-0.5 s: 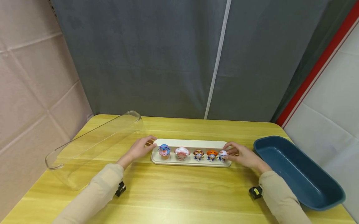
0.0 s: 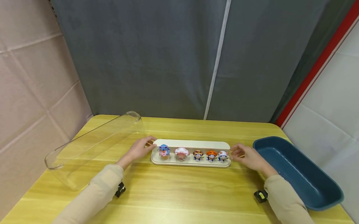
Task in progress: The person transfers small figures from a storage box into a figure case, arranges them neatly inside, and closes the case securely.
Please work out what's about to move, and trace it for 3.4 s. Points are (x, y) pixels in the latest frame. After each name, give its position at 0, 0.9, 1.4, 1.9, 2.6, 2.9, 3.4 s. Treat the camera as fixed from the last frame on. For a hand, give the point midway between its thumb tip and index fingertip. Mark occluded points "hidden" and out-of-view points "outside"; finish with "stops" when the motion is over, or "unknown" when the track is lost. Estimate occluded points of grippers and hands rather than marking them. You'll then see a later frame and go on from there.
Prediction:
clear plastic case cover: (96, 149) (96, 149) (96, 149) (96, 149) (97, 149) (97, 148) (100, 127)
left hand: (156, 144) (140, 123) (113, 128) (107, 136) (107, 137) (108, 136) (112, 119)
right hand: (231, 156) (230, 163) stops

